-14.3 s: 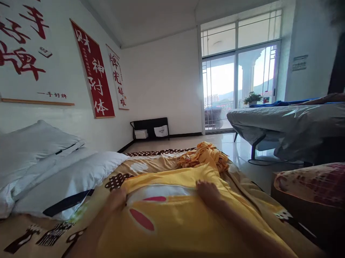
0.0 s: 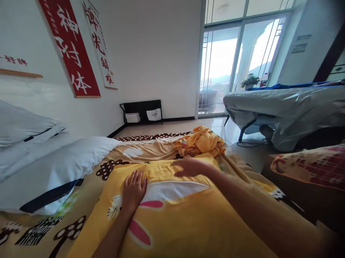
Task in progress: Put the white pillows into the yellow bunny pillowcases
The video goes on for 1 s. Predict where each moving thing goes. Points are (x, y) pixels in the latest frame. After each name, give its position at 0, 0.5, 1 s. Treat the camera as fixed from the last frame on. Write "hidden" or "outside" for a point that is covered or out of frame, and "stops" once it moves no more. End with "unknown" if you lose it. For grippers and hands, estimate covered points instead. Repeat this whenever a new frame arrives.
yellow bunny pillowcase: (181, 215) (171, 203) (173, 201)

